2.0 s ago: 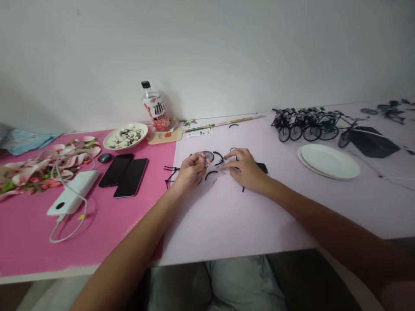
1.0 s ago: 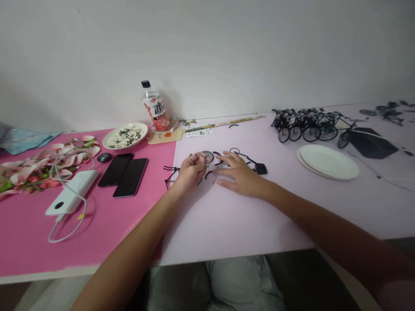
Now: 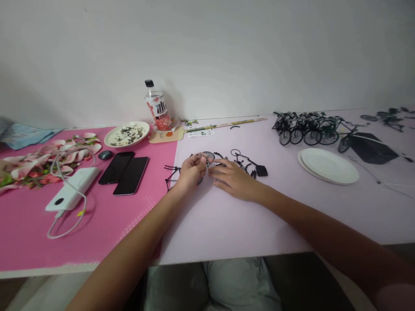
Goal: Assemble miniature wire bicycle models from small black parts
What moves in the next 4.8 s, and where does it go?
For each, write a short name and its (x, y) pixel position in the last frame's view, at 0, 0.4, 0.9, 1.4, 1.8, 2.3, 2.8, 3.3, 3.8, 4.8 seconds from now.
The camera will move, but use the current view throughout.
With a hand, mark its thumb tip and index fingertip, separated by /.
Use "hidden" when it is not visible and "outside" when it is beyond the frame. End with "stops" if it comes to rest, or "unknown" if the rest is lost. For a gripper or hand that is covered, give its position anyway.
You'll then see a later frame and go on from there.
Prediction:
tiny silver crank with black pedal: (198, 159) (200, 158) (199, 157) (201, 157) (203, 157) (206, 160) (218, 166) stops
left hand: (212, 157)/(207, 160) (213, 158)/(208, 160) (211, 156)/(205, 159) (213, 156)/(206, 159) (214, 158)/(207, 160) (216, 160)/(211, 162) (223, 166)/(216, 170) (225, 167)/(217, 170) (225, 166)/(217, 172) (227, 166)/(219, 168)
right hand: (213, 183)/(205, 178) (213, 183)/(206, 178) (210, 187)/(206, 178) (208, 187)/(206, 178) (210, 180)/(210, 183) (219, 166)/(218, 170) (223, 166)/(224, 170) (222, 166)/(224, 170) (219, 167)/(220, 170) (219, 165)/(220, 166)

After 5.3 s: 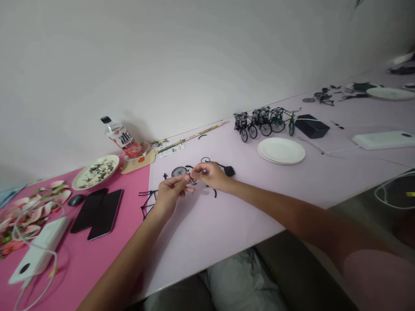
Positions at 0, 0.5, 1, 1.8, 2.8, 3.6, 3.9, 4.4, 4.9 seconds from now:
tiny silver crank with black pedal: (189, 175) (192, 172) (191, 173) (191, 175) (191, 173) (192, 174) (193, 173) (158, 164) (168, 166)
left hand: (193, 178)/(191, 178) (197, 172)/(194, 173) (194, 174)/(194, 174) (194, 173)/(195, 175) (193, 173)/(193, 173) (194, 174)/(194, 174) (195, 174)/(193, 174) (159, 164)/(160, 164) (171, 167)/(172, 168)
right hand: (188, 175)/(191, 177) (192, 170)/(194, 172) (191, 173)/(192, 174) (192, 173)/(193, 174) (192, 174)/(192, 174) (193, 174)/(192, 175) (192, 175)/(192, 174) (219, 133)/(220, 138) (219, 166)/(222, 167)

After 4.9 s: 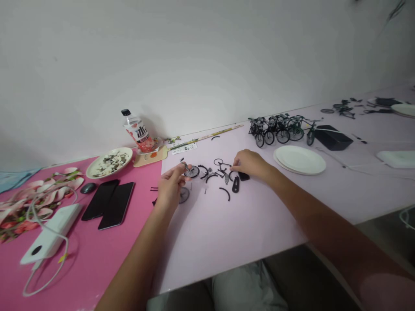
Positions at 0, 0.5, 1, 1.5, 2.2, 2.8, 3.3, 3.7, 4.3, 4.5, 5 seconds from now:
small black screwdriver: (233, 166) (231, 165) (218, 168) (217, 170) (218, 170) (218, 170) (217, 172) (218, 172) (217, 174) (214, 176) (210, 177)
tiny silver crank with black pedal: (184, 162) (195, 170) (202, 172) (203, 172) (203, 173) (202, 175) (202, 177) (202, 178) (202, 179) (203, 180) (199, 179)
left hand: (187, 164)/(187, 165) (198, 168)/(199, 172) (201, 169)/(202, 171) (202, 170)/(203, 172) (202, 170)/(202, 171) (202, 174)/(202, 176) (204, 177)/(201, 180) (203, 178)/(201, 180) (206, 181)/(203, 180) (207, 182)/(204, 183) (203, 178)/(201, 179)
right hand: (232, 168)/(235, 170) (233, 164)/(233, 168) (212, 168)/(211, 169) (212, 169)/(209, 170) (212, 170)/(208, 171) (212, 170)/(211, 169) (213, 170)/(210, 173) (212, 170)/(210, 172) (210, 172)/(220, 186) (212, 171)/(220, 187) (210, 177)/(216, 182)

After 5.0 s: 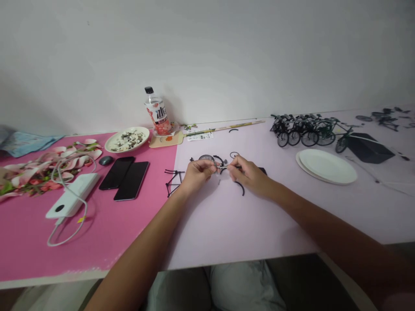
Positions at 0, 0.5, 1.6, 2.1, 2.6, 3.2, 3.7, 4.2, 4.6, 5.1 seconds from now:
small black screwdriver: (228, 168) (228, 168) (228, 167) (229, 167) (231, 166) (231, 168) (238, 165) (246, 160) (247, 157) (245, 152)
tiny silver crank with black pedal: (216, 168) (217, 166) (217, 166) (216, 165) (219, 164) (221, 165) (224, 166) (227, 164) stops
left hand: (222, 167)/(216, 169) (222, 165)/(218, 167) (223, 166)/(217, 169) (222, 166)/(216, 167) (223, 165)/(219, 168) (224, 164)/(222, 165) (225, 164)/(224, 165) (224, 165)/(225, 163) (227, 168)/(226, 166) (231, 170)/(218, 162)
right hand: (228, 168)/(232, 174) (228, 170)/(230, 170) (230, 163)/(236, 178) (227, 167)/(234, 172) (229, 165)/(235, 173) (231, 161)/(236, 178) (224, 172)/(241, 168) (227, 166)/(243, 167) (230, 164)/(242, 163) (227, 168)/(244, 163)

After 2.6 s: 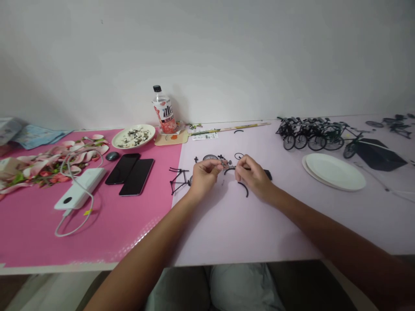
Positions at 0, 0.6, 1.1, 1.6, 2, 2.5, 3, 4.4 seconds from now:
black miniature bicycle frame: (180, 179) (180, 179) (180, 179) (180, 179) (180, 179) (180, 179) hidden (191, 148)
small black screwdriver: (236, 167) (236, 169) (243, 166) (252, 162) (253, 158) (251, 154) (256, 149) (253, 151)
tiny silver crank with black pedal: (224, 164) (226, 165) (229, 166) (232, 165) (233, 164) (234, 165) (236, 157) (234, 160)
left hand: (228, 166)/(224, 168) (230, 164)/(226, 166) (231, 164)/(228, 165) (229, 165)/(230, 163) (232, 169)/(230, 166) (236, 171)/(223, 162) (201, 162)/(202, 160) (182, 143)/(180, 144)
right hand: (235, 165)/(240, 174) (237, 162)/(240, 179) (229, 172)/(246, 169) (233, 166)/(248, 168) (236, 164)/(248, 164) (233, 168)/(249, 165) (238, 161)/(252, 159) (235, 161)/(250, 161)

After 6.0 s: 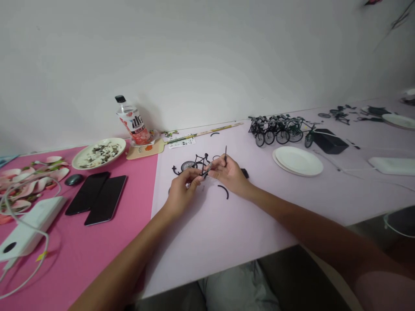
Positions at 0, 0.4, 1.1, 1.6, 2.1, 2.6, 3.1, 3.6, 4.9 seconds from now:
black miniature bicycle frame: (200, 166) (195, 165) (192, 165) (194, 165) (189, 164) (156, 151) (158, 151) (171, 155) (192, 161)
small black screwdriver: (226, 155) (225, 156) (227, 160) (226, 163) (227, 159) (248, 142) (243, 145) (244, 147) (229, 164)
tiny silver crank with black pedal: (208, 170) (207, 171) (207, 173) (207, 174) (207, 171) (230, 143) (223, 149) (225, 150) (202, 175)
left hand: (202, 177)/(202, 174) (204, 179)/(202, 178) (201, 180)/(201, 179) (202, 179)/(202, 177) (201, 177)/(198, 178) (167, 161)/(171, 165) (161, 162)/(169, 164) (172, 171)/(181, 171) (203, 182)/(203, 180)
right hand: (209, 172)/(224, 167) (209, 173)/(223, 167) (207, 176)/(225, 170) (205, 179)/(225, 173) (207, 176)/(227, 170) (227, 149)/(243, 148) (223, 155)/(239, 155) (224, 156)/(239, 158) (204, 178)/(220, 178)

